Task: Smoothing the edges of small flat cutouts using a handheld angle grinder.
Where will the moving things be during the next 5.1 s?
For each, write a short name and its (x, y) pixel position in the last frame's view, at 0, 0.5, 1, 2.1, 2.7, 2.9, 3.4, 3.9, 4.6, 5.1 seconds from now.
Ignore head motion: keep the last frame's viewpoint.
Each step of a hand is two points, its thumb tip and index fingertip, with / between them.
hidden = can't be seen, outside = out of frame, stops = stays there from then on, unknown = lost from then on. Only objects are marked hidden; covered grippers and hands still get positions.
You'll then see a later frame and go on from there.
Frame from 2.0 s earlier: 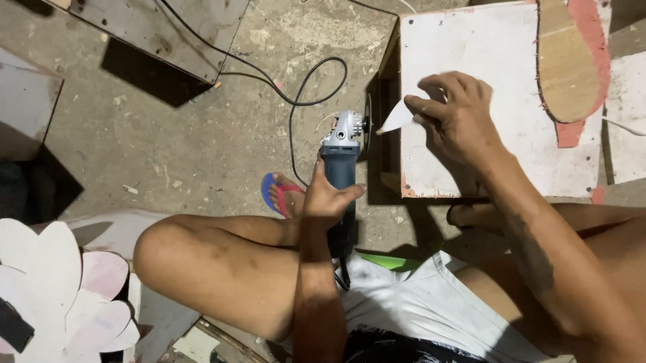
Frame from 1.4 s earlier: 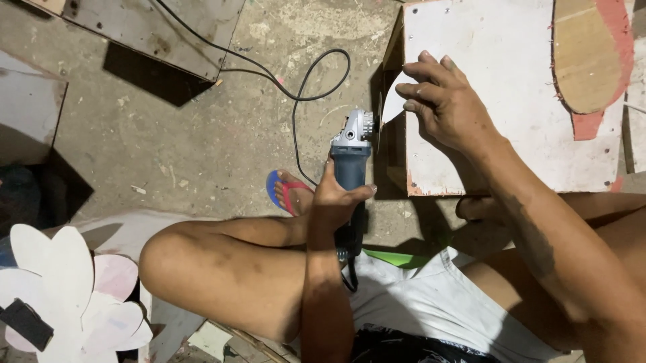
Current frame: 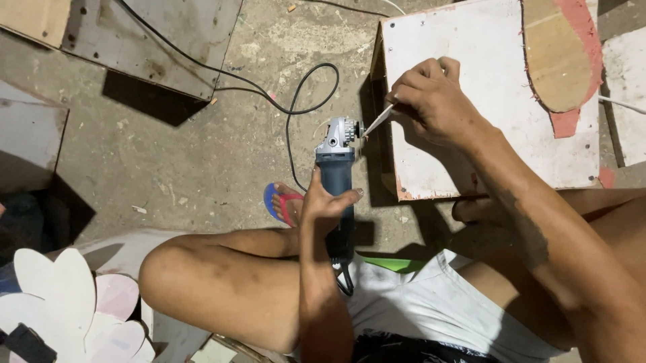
white petal-shaped cutout: (383, 118) (378, 113) (377, 117) (387, 118) (388, 121) (389, 108) (394, 122) (402, 128) (384, 139) (382, 145)
left hand: (358, 193)/(315, 168) (355, 195)/(312, 169) (356, 197)/(312, 169) (364, 198)/(338, 167) (364, 201)/(337, 169) (362, 200)/(336, 171) (357, 188)/(329, 168) (358, 187)/(316, 154) (358, 188)/(318, 152) (358, 185)/(331, 165)
right hand: (388, 114)/(389, 105) (399, 106)/(389, 97) (393, 101)/(385, 99) (394, 108)/(388, 86) (396, 112)/(382, 69) (398, 99)/(394, 59) (407, 124)/(410, 125) (402, 141)/(415, 118) (391, 140)/(388, 132) (388, 140)/(386, 137)

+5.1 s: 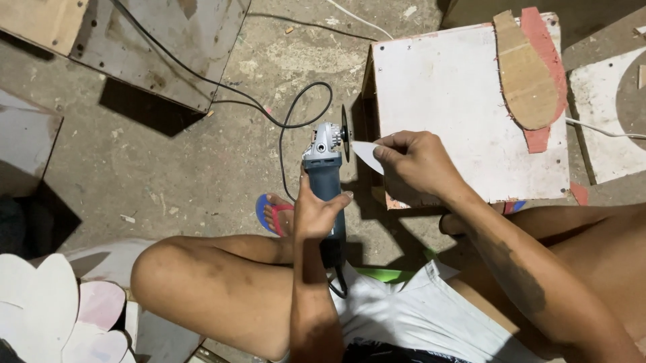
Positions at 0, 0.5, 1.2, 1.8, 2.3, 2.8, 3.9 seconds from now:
blue and silver angle grinder: (324, 182) (327, 184) (320, 182) (336, 181) (341, 173) (339, 168) (343, 180)
white petal-shaped cutout: (370, 156) (372, 153) (394, 138) (377, 138) stops
left hand: (348, 194)/(323, 175) (347, 197)/(301, 162) (339, 194)/(295, 163) (362, 194)/(324, 164) (364, 186)/(330, 160) (360, 181)/(332, 160) (362, 195)/(333, 170)
right hand: (377, 152)/(375, 149) (373, 151)/(374, 149) (401, 128)/(405, 118) (383, 144)/(386, 132) (382, 140)/(383, 130) (387, 138)/(384, 130) (386, 136)/(394, 135)

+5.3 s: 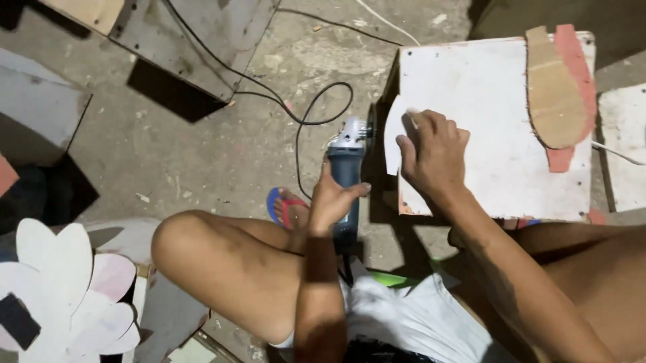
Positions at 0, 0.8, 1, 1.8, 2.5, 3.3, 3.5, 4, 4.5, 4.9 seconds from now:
blue and silver angle grinder: (345, 170) (352, 159) (351, 158) (352, 179) (342, 203) (325, 186) (331, 187) (341, 164) (353, 158) (350, 163)
left hand: (367, 186)/(335, 157) (369, 179)/(335, 141) (367, 179)/(335, 144) (371, 197)/(337, 163) (366, 220)/(342, 195) (341, 201)/(320, 182) (345, 202)/(322, 181) (362, 182)/(337, 159) (370, 179)/(337, 146) (367, 183)/(334, 147)
right hand: (398, 139)/(410, 117) (403, 144)/(401, 128) (401, 144)/(401, 130) (397, 144)/(406, 128) (394, 144)/(405, 121) (407, 140)/(411, 146) (400, 140)/(418, 138) (398, 145)/(397, 130) (398, 143)/(403, 136) (396, 142)/(403, 137)

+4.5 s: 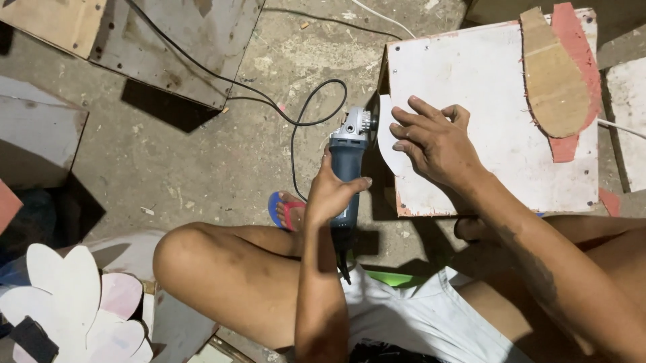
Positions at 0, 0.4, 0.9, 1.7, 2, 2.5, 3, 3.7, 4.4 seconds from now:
blue and silver angle grinder: (346, 161) (343, 167) (344, 178) (342, 191) (342, 195) (342, 201) (341, 205) (325, 211) (329, 196)
left hand: (364, 182)/(330, 150) (361, 188)/(326, 151) (362, 199)/(329, 164) (362, 215)/(327, 185) (368, 215)/(327, 181) (367, 221)/(326, 187) (325, 194)/(354, 215) (351, 227)/(313, 197) (354, 212)/(325, 197)
right hand: (390, 144)/(394, 135) (387, 143)/(394, 137) (387, 144)/(396, 134) (386, 144)/(402, 133) (385, 144)/(403, 129) (385, 142)/(404, 131) (386, 139)/(403, 129) (389, 133)/(407, 132) (405, 137)/(406, 142)

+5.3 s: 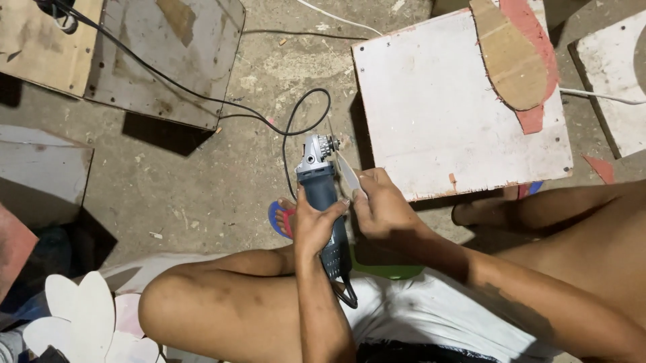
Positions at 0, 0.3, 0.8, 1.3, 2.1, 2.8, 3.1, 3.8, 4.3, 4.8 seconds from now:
blue and silver angle grinder: (320, 191) (318, 192) (304, 188) (330, 185) (499, 150) (454, 159) (431, 164) stops
white petal-shaped cutout: (349, 178) (366, 171) (421, 139) (462, 124) (462, 124) (344, 167) (317, 168) (347, 116) (387, 123) (396, 114)
left hand: (348, 202)/(324, 188) (345, 201)/(317, 187) (329, 196)/(304, 185) (361, 194)/(338, 181) (416, 131)/(417, 120) (343, 184)/(325, 170) (312, 183)/(312, 173) (320, 134)/(323, 135) (349, 132)/(348, 155) (356, 124)/(350, 150)
right hand: (358, 193)/(350, 181) (374, 187)/(369, 174) (438, 163)/(434, 156) (352, 260)/(377, 195) (460, 238)/(480, 225) (432, 230)/(455, 220) (422, 229)/(445, 215) (415, 222)/(442, 212) (420, 222)/(444, 212) (424, 223)/(448, 213)

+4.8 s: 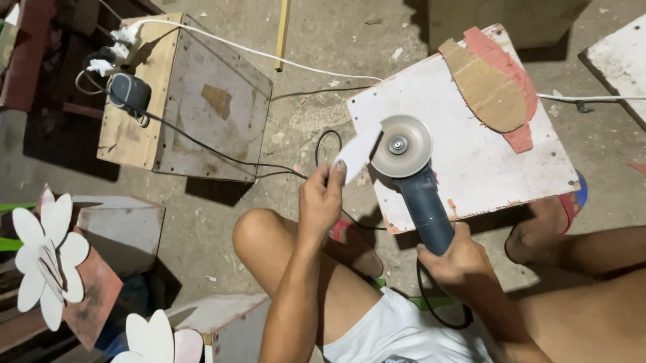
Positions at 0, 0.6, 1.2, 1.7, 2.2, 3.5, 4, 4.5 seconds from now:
white petal-shaped cutout: (356, 155) (331, 140) (361, 161) (372, 155) (359, 95) (353, 164) (368, 147) (332, 108)
left hand: (340, 165)/(339, 187) (336, 157)/(322, 151) (346, 161)/(343, 154) (362, 159)/(357, 145) (349, 108)/(339, 88) (331, 134)/(332, 122) (348, 119)/(348, 113) (303, 133)/(274, 114)

